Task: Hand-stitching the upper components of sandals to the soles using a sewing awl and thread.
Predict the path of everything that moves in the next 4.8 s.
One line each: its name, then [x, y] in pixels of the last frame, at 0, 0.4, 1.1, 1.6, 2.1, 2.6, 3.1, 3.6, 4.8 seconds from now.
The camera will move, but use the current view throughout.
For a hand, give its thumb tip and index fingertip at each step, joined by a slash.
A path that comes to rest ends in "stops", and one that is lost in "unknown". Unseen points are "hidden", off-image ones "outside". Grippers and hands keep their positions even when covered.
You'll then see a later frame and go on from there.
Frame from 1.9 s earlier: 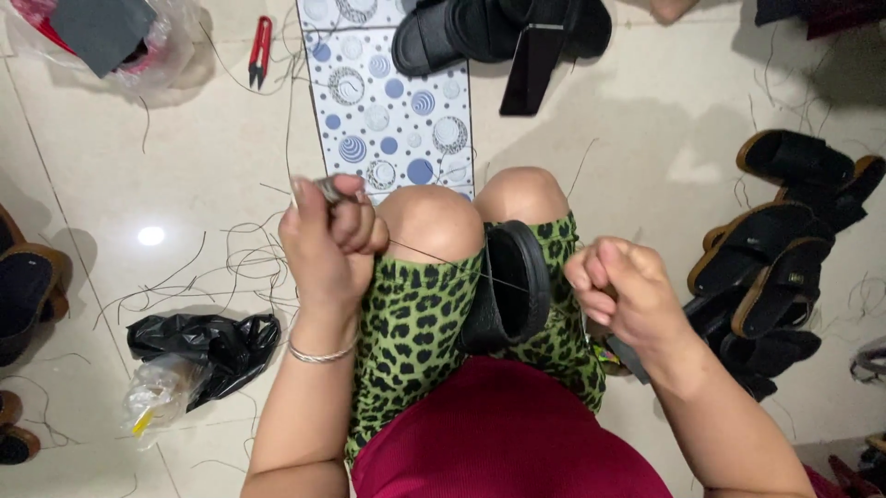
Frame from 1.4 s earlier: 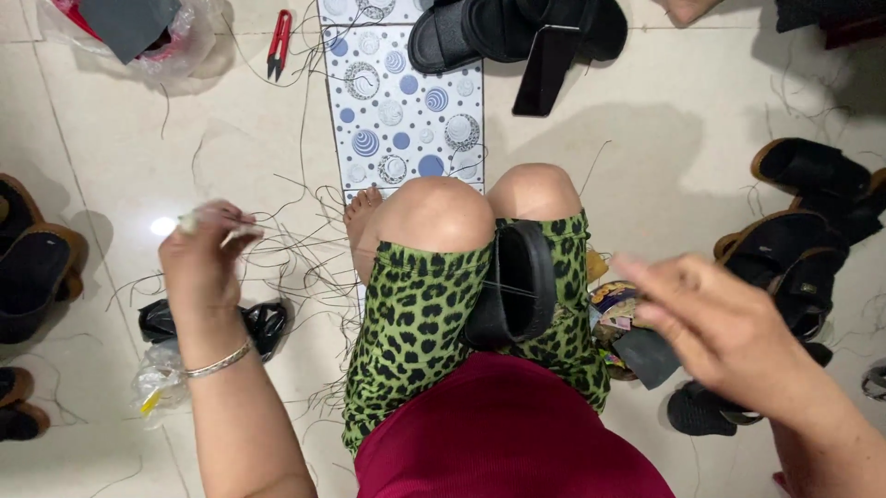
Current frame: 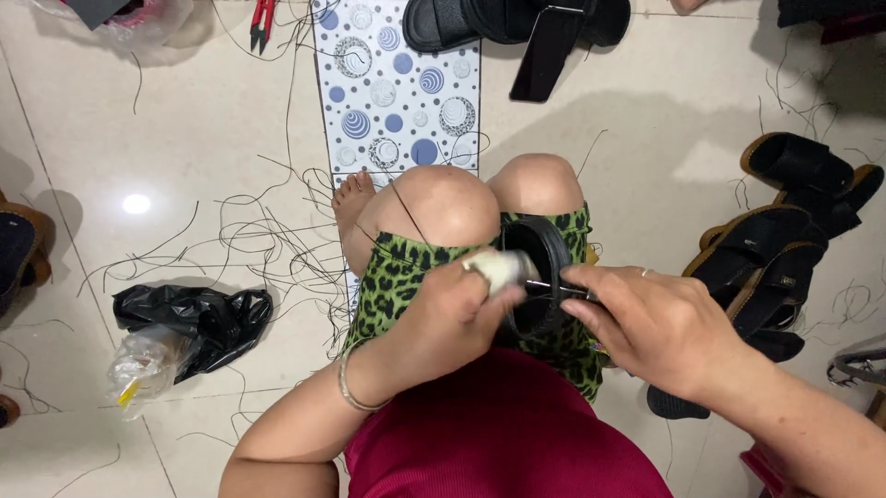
wooden-handled sewing awl: [579, 292] [704, 315] hidden hidden [644, 369] [641, 366] [639, 364] [693, 275] [573, 283]
black stitching thread: [415, 225] [528, 277] [507, 294] [513, 302] [516, 303] [511, 302] [424, 262] [444, 212] [403, 235]
left hand: [524, 312]/[528, 313] [517, 292]/[509, 258] [474, 272]/[474, 269] [465, 256]/[462, 245] [472, 292]/[475, 272] [468, 347]/[458, 353] [227, 158]/[292, 163] [461, 291]/[467, 246] [525, 316]/[524, 314]
right hand: [580, 305]/[578, 270] [681, 339]/[656, 283] [664, 379]/[666, 402] [810, 424]/[823, 452] [607, 365]/[592, 373] outside/[872, 177] [599, 326]/[590, 337] [643, 298]/[655, 229] [580, 292]/[575, 263]

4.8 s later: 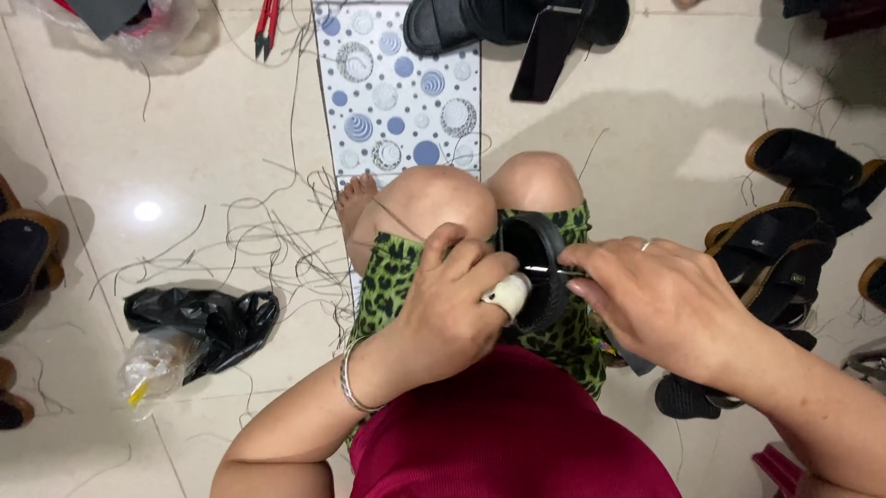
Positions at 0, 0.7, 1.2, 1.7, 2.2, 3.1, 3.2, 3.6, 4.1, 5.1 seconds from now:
black slide sandal: [530, 270] [530, 270] [530, 270] [530, 270] [530, 270] [530, 270] [530, 270] [530, 270] [537, 258] [551, 310]
wooden-handled sewing awl: [574, 273] [680, 288] [642, 312] [639, 307] [613, 329] [640, 310] [638, 346] [633, 288] [627, 301] [617, 322]
black stitching thread: [401, 224] [535, 278] [533, 289] [517, 276] [528, 313] [411, 235] [424, 253] [513, 288] [199, 189] [538, 319]
left hand: [525, 306]/[524, 303] [509, 271]/[527, 235] [510, 283]/[510, 240] [501, 241]/[491, 253] [508, 322]/[515, 272] [280, 173]/[326, 153] [273, 156]/[324, 156] [477, 240]/[480, 227] [222, 234]/[259, 253] [551, 348]/[555, 258]
right hand: [582, 282]/[577, 252] [653, 321]/[628, 273] [611, 312]/[609, 325] [606, 292]/[594, 322] [570, 328]/[546, 315] [593, 313]/[579, 304] [614, 310]/[595, 332] [630, 240]/[604, 276] [565, 259]/[589, 181] [623, 346]/[579, 313]

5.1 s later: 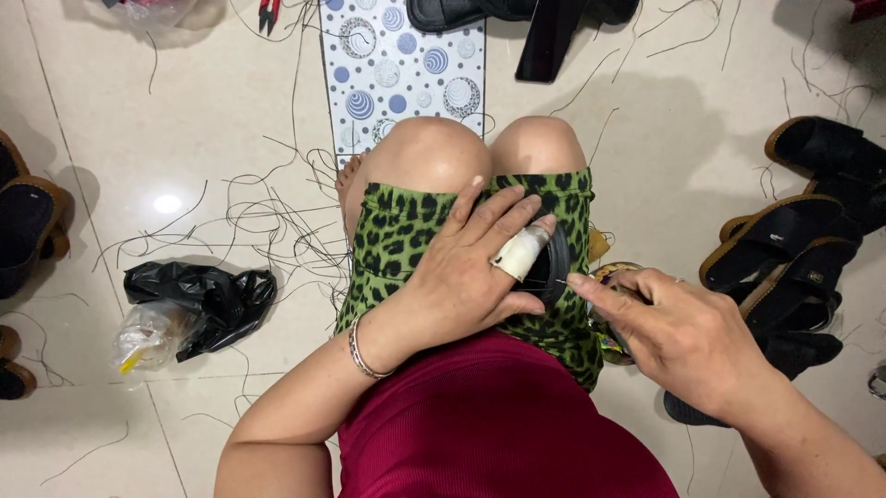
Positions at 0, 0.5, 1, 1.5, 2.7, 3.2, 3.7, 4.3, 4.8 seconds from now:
black slide sandal: [544, 266] [544, 262] [520, 248] [520, 248] [520, 248] [520, 248] [520, 248] [525, 244] [542, 241]
wooden-handled sewing awl: [616, 289] [580, 287] [583, 283] [637, 286] hidden [617, 282] [700, 245] [621, 276] [583, 272]
black stitching thread: [533, 282] [522, 262] [511, 242] [554, 274] [520, 303] [498, 262] [517, 276] [525, 269] [515, 258]
left hand: [547, 312]/[550, 218] [548, 306]/[553, 220] [526, 319]/[534, 303] [528, 276]/[541, 241] [453, 323]/[434, 337] [261, 154]/[316, 155] [322, 165]/[374, 183] [538, 291]/[519, 208] [558, 285]/[546, 221]
right hand: [623, 317]/[576, 279] [601, 299]/[585, 274] [592, 291]/[589, 266] [656, 317]/[610, 272] [760, 198]/[776, 177] [604, 260]/[603, 306] [662, 268]/[662, 196] [637, 309]/[577, 272] [593, 283]/[591, 256]

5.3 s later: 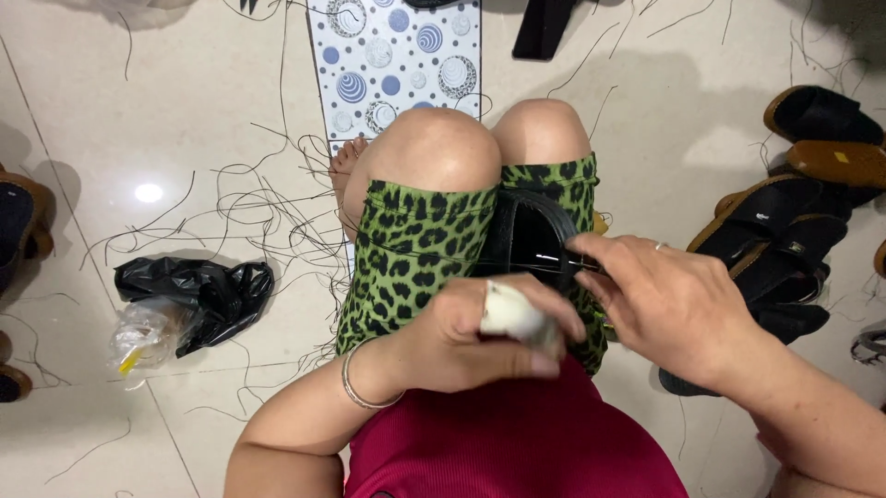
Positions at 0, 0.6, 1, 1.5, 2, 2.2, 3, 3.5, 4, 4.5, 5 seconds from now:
wooden-handled sewing awl: [581, 263] [581, 264] [573, 269] [631, 291] [614, 283] [618, 276] [634, 243] [653, 261] [634, 268] [575, 267] [577, 263]
black stitching thread: [509, 249] [509, 234] [514, 232] [556, 268] [552, 265] [514, 277] [510, 248] [512, 264] [542, 269] [531, 258] [521, 247]
left hand: [553, 353]/[564, 325] [527, 303]/[514, 309] [525, 273]/[532, 244] [521, 269]/[529, 223] [516, 281]/[529, 246] [464, 299]/[466, 307] [391, 194]/[410, 178] [262, 191]/[256, 189] [557, 294]/[543, 220] [558, 288]/[546, 226] [519, 276]/[530, 259]
right hand: [593, 276]/[587, 237] [584, 274]/[580, 241] [585, 276]/[582, 252] [605, 299]/[597, 305] [596, 251]/[599, 249] [866, 135]/[830, 127] [633, 231]/[619, 268] [642, 283]/[610, 232] [655, 298]/[586, 258] [585, 273]/[599, 263] [598, 272]/[592, 256]

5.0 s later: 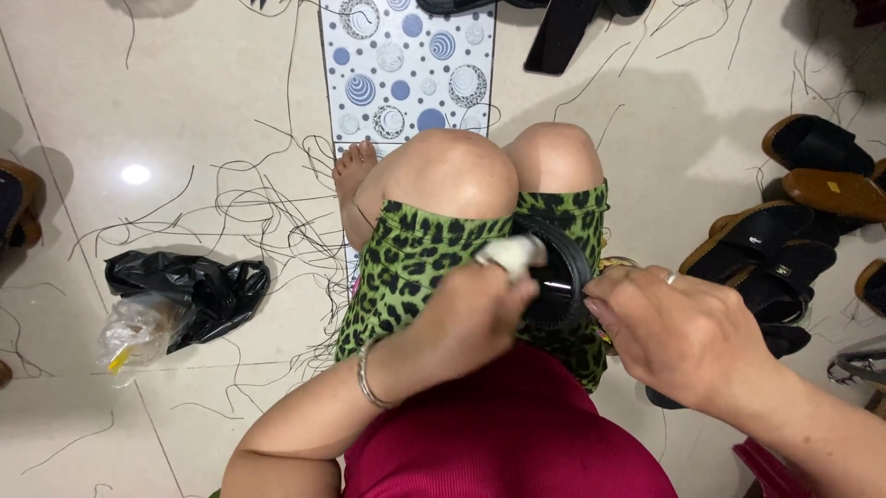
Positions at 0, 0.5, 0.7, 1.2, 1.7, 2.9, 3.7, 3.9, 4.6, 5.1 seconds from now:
black slide sandal: [551, 274] [551, 274] [551, 274] [551, 274] [551, 274] [598, 255] [514, 294] [514, 289] [525, 291] [525, 305]
wooden-handled sewing awl: [588, 293] [677, 317] [677, 360] [667, 348] [657, 336] [734, 283] [603, 328] [593, 331] [563, 312] [576, 321]
black stitching thread: [533, 274] [598, 308] [552, 309] [522, 291] [433, 282] [526, 283] [503, 339] [508, 333] [516, 319] [520, 309]
left hand: [530, 304]/[541, 287] [545, 296]/[565, 245] [506, 291]/[519, 269] [471, 343]/[431, 352] [160, 218]/[214, 200] [312, 296]/[351, 314] [487, 337]/[459, 270] [530, 348]/[522, 274] [544, 340]/[534, 286] [529, 323]/[509, 318]
right hand: [609, 303]/[605, 288] [650, 336]/[640, 335] [638, 371]/[638, 378] [786, 185]/[800, 178] [612, 313]/[586, 335] [694, 270]/[732, 178] [589, 340]/[571, 311] [579, 350]/[553, 321] [565, 321]/[555, 299] [566, 327]/[567, 307]

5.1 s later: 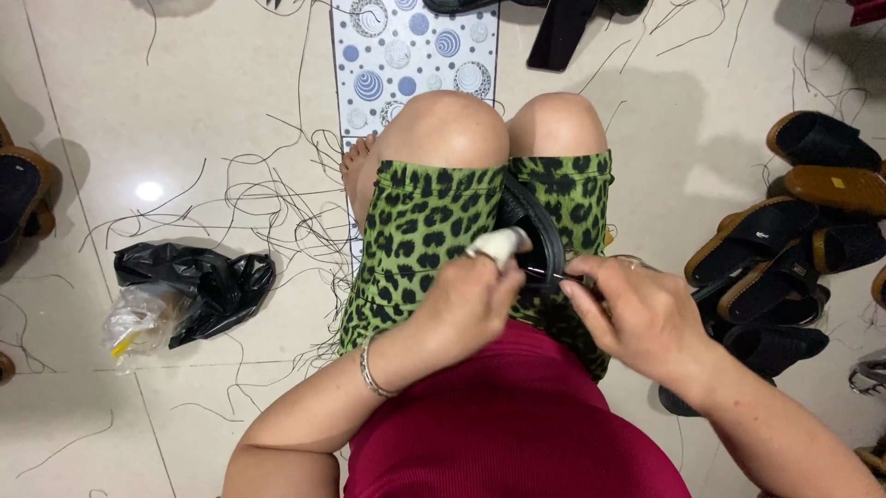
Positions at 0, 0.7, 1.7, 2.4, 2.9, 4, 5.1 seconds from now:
black slide sandal: [530, 238] [530, 238] [530, 238] [530, 238] [541, 186] [522, 202] [518, 200]
wooden-handled sewing awl: [584, 281] [626, 333] [605, 302] [692, 248] [632, 259] [725, 257] [624, 315]
black stitching thread: [529, 270] [563, 297] [444, 238] [516, 267] [380, 254] [495, 281] hidden
left hand: [538, 280]/[518, 281] [520, 273]/[518, 255] [367, 231]/[430, 228] [464, 291]/[468, 280] [289, 231]/[320, 271] [209, 249]/[214, 247] [556, 307]/[553, 240]
right hand: [575, 287]/[575, 267] [592, 338]/[611, 358] [570, 318]/[560, 298] [627, 229]/[633, 221] [597, 229]/[595, 207] [713, 253]/[755, 175] [622, 333]/[588, 291]

